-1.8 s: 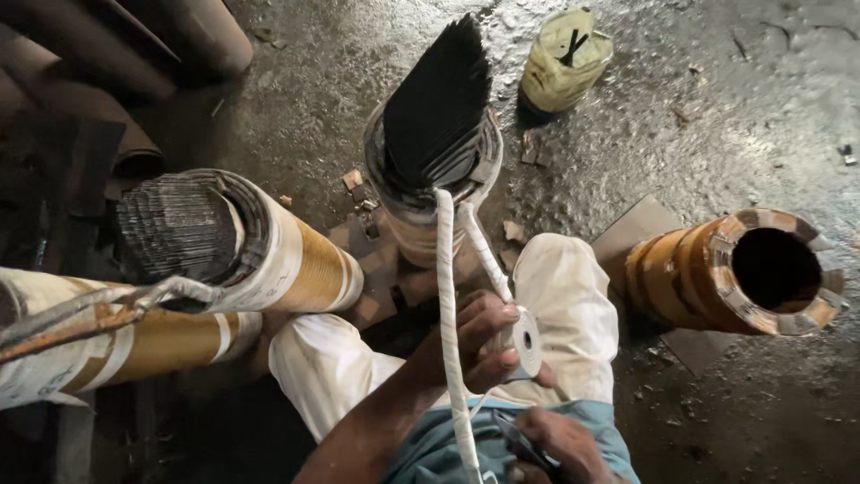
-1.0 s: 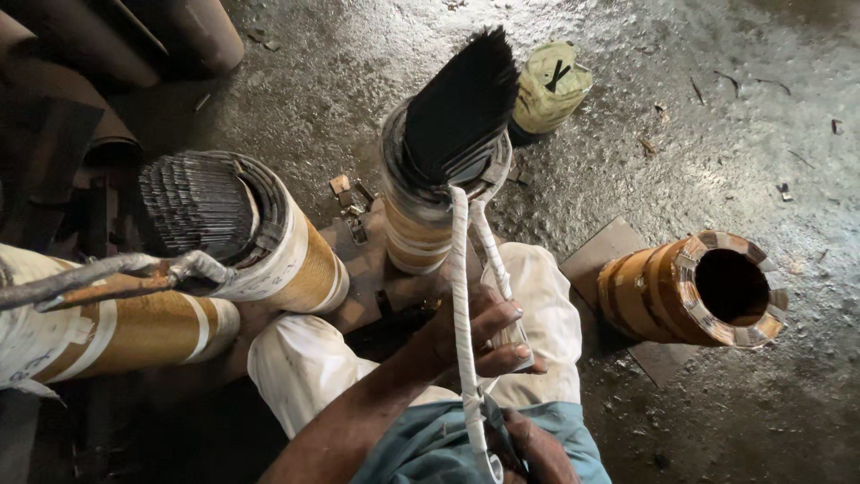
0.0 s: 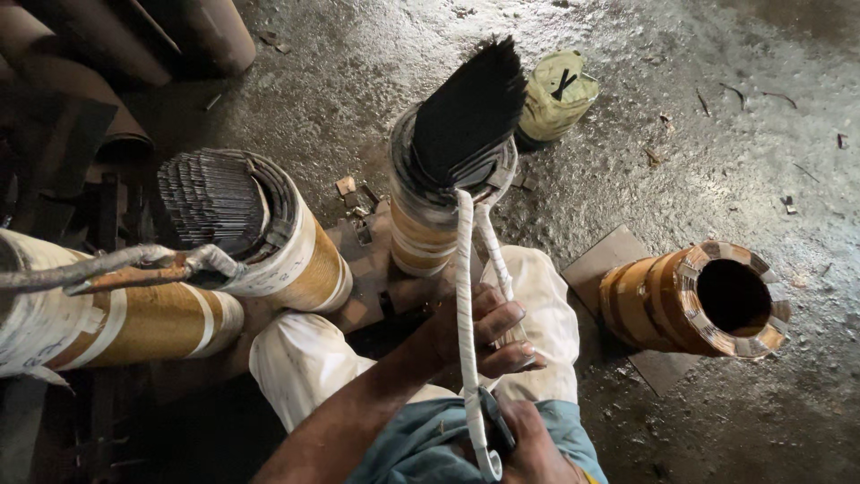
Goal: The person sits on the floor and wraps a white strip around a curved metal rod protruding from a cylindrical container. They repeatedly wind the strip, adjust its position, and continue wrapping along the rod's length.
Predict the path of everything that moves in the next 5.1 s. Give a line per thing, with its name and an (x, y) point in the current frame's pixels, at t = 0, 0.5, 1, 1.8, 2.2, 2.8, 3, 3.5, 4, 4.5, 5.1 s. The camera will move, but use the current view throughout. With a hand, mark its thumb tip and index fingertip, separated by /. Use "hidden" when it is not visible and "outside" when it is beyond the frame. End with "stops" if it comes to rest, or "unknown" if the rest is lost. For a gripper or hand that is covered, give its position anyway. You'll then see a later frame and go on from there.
white tape roll: (512, 336) (508, 336) (467, 348) (418, 310) (464, 40) (447, 316) (479, 323) (483, 309) (495, 139) (418, 113) (442, 151)
dark scissors: (494, 421) (485, 412) (490, 396) hidden hidden hidden hidden hidden hidden hidden hidden
long white-taped rod with loop: (466, 336) (466, 336) (466, 336) (466, 336) (519, 33) (494, 31) (494, 31) (494, 31) (494, 31) (494, 31) outside
short white-taped rod: (496, 258) (496, 256) (499, 256) (499, 256) (499, 256) (499, 256) (499, 256) (496, 262) (547, 156) (492, 138) (491, 84)
left hand: (538, 357)/(529, 350) (534, 358)/(523, 348) (473, 342)/(465, 315) (470, 300)/(412, 297) (540, 50)/outside (495, 306)/(437, 285) (539, 320)/(473, 300) (496, 301)/(491, 301) (573, 201)/(496, 126) (493, 152)/(412, 83) (480, 169)/(434, 88)
right hand: (481, 442)/(489, 406) (476, 446)/(476, 398) (483, 405)/(487, 378) (439, 349)/(428, 321) (670, 257)/(631, 225) (520, 200)/(527, 186) (496, 194)/(500, 177) (494, 198)/(496, 184) (493, 220)/(495, 185) (499, 196)/(508, 160) (462, 82)/(487, 9)

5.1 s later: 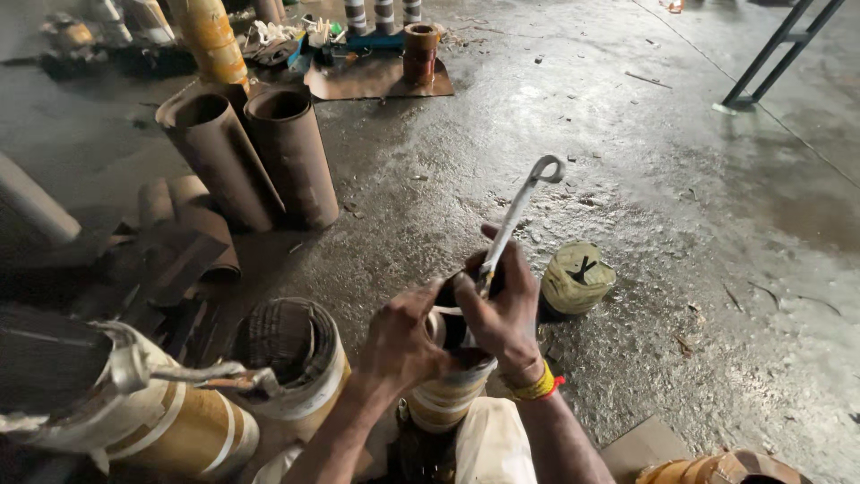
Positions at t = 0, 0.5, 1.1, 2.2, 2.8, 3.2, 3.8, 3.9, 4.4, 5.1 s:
white tape roll: (445, 327) (419, 358) outside (216, 466) (198, 452) (222, 434) (250, 437) (257, 434) (285, 405) hidden
long white-taped rod with loop: (505, 231) (514, 226) (510, 224) (544, 253) (475, 252) stops
short white-taped rod: (482, 285) (493, 280) (481, 310) (515, 330) (476, 319) stops
long dark curved rod with loop: (188, 375) (188, 375) (188, 375) (188, 375) (211, 367) (256, 274) (215, 267) stops
short copper-tipped rod: (228, 384) (228, 384) (228, 384) (228, 384) (228, 384) (228, 384) (234, 390) (236, 412) (244, 397) (249, 365)
left hand: (474, 347)/(444, 279) (458, 366)/(410, 314) (302, 454)/(281, 446) (254, 467)/(246, 416) (237, 449)/(233, 390) (260, 434)/(228, 354) (291, 446)/(249, 345) (301, 444)/(267, 353) (303, 400)/(302, 361) (290, 365)/(298, 359)
right hand: (460, 281)/(485, 234) (468, 270)/(508, 224) (464, 264)/(489, 241) (519, 276)/(546, 241) (230, 415)/(258, 353) (246, 190)/(261, 223) (280, 405)/(264, 374) (282, 439)/(261, 410) (287, 370)/(274, 362) (263, 351)/(259, 332)

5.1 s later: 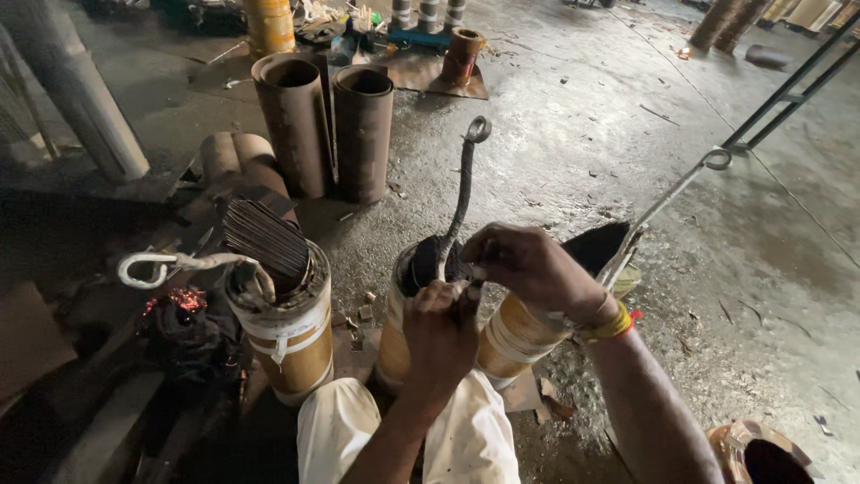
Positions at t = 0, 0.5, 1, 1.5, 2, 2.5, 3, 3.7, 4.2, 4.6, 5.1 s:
white tape roll: hidden hidden (450, 340) (449, 362) (447, 386) (446, 411) (475, 364) (509, 320) (510, 331) (503, 334) (501, 331)
short copper-tipped rod: (468, 280) (471, 287) (466, 311) (466, 382) (453, 393) (472, 369) stops
left hand: (473, 290)/(465, 291) (473, 302)/(476, 293) (464, 345)/(463, 304) (470, 385)/(469, 346) (456, 392)/(460, 359) (446, 431)/(409, 342) (425, 352)/(440, 337) (411, 328)/(420, 314) (429, 339)/(429, 321) (422, 348)/(427, 325) (425, 352)/(426, 335)
right hand: (477, 271)/(467, 258) (490, 275)/(489, 267) (484, 314)/(480, 300) (474, 438)/(468, 420) (441, 461)/(440, 435) (475, 449)/(475, 419) (467, 379)/(470, 338) (508, 335)/(511, 299) (511, 351)/(517, 313) (507, 352)/(511, 317) (503, 349)/(506, 313)

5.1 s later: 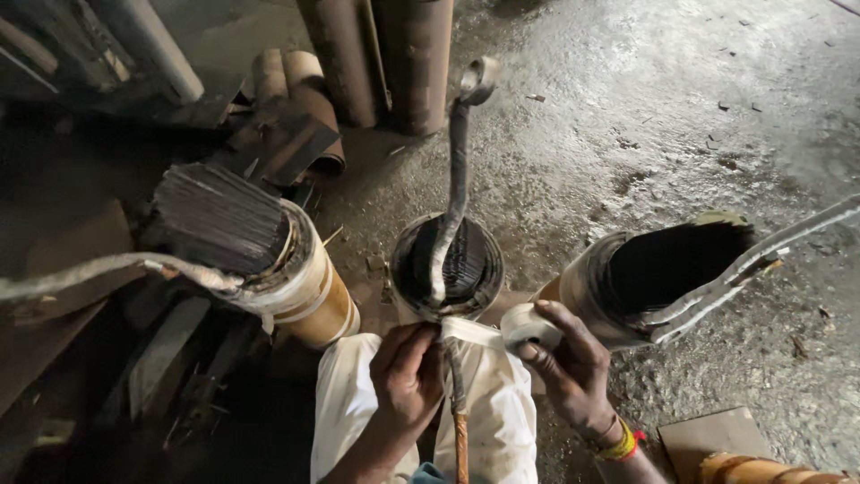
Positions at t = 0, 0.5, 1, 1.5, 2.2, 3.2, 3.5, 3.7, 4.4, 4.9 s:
white tape roll: (529, 329) (535, 321) (539, 337) (445, 353) (407, 354) (582, 351) (595, 336) (578, 340) (393, 374) (485, 378)
short copper-tipped rod: (458, 403) (462, 406) (461, 421) (460, 401) (462, 392) (463, 412) stops
left hand: (429, 342)/(430, 327) (462, 352)/(475, 343) (440, 343)/(462, 355) (445, 355)/(476, 360) (421, 368)/(407, 346) (451, 370)/(447, 333) (454, 368)/(454, 343) (449, 370)/(439, 356) (421, 384)/(404, 354) (506, 411)/(474, 359)
right hand: (528, 352)/(541, 308) (531, 339)/(542, 296) (540, 368)/(538, 320) (454, 410)/(468, 362) (438, 363)/(440, 322) (574, 379)/(598, 339) (583, 362)/(604, 319) (571, 363)/(577, 332) (440, 398)/(448, 353) (465, 400)/(476, 322)

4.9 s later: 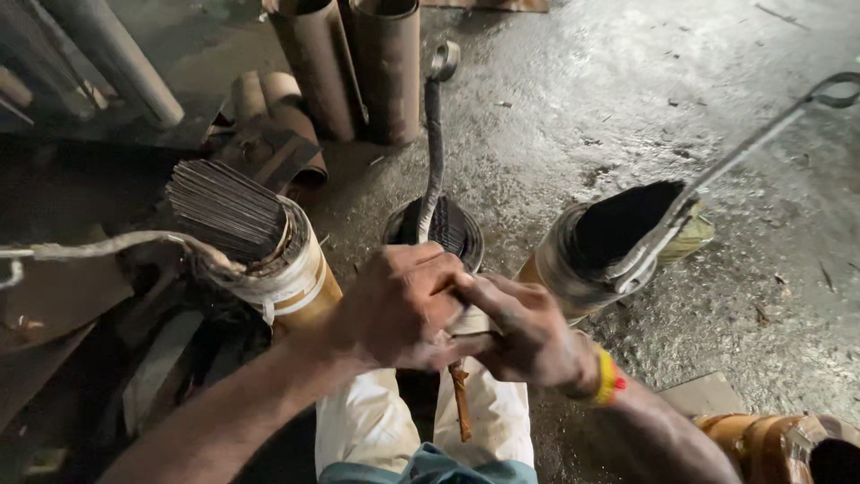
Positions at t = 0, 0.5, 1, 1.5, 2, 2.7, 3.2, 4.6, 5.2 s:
white tape roll: (469, 321) (438, 336) (378, 370) (531, 332) (425, 360) (537, 347) (425, 367) (384, 387) (580, 376)
left hand: (490, 348)/(458, 306) (451, 348)/(441, 312) (397, 387)/(364, 357) (429, 331)/(418, 298) (435, 376)/(420, 341) (432, 331)/(417, 302) (444, 376)/(423, 349) (405, 394)/(386, 360) (440, 345)/(432, 329)
right hand: (454, 346)/(457, 270) (455, 368)/(469, 332) (471, 372)/(492, 295) (514, 358)/(523, 317) (488, 369)/(482, 325) (527, 364)/(533, 323) (476, 404)/(479, 359) (494, 364)/(485, 328) (571, 404)/(558, 367)

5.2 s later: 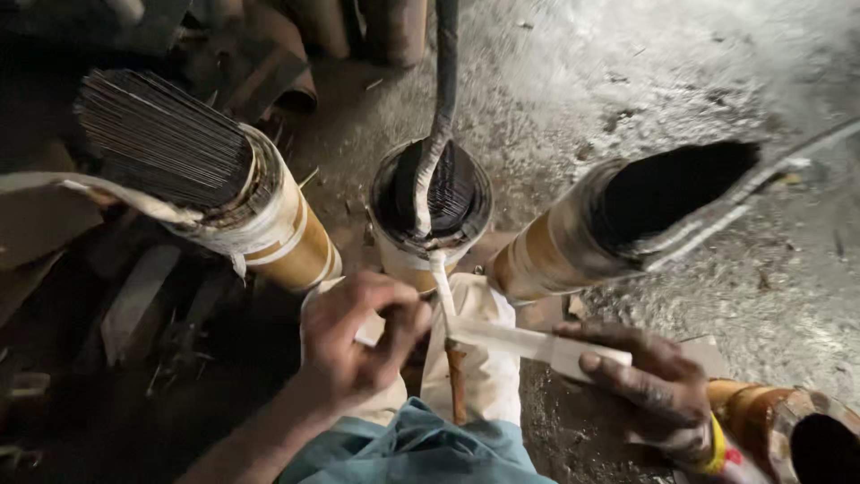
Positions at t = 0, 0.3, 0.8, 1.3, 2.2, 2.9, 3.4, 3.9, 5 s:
white tape roll: (589, 360) (451, 340) (397, 342) (467, 415) (450, 353) (454, 426) (575, 374) (502, 369) (425, 333)
short copper-tipped rod: (451, 340) (451, 340) (452, 334) (427, 321) (427, 321) (427, 321) (455, 343) (458, 345) (445, 325)
left hand: (430, 320)/(422, 300) (461, 366)/(454, 310) (416, 360)/(399, 320) (473, 433)/(453, 403) (461, 378)/(452, 335) (447, 427)/(414, 407) (431, 357)/(469, 358) (467, 414)/(489, 440) (437, 386)/(466, 391)
right hand: (573, 387)/(565, 350) (457, 352)/(450, 329) (491, 362)/(478, 330) (431, 450)/(459, 388) (442, 400)/(445, 364) (473, 470)/(472, 408) (560, 395)/(567, 379) (498, 397)/(482, 373) (418, 361)/(414, 330)

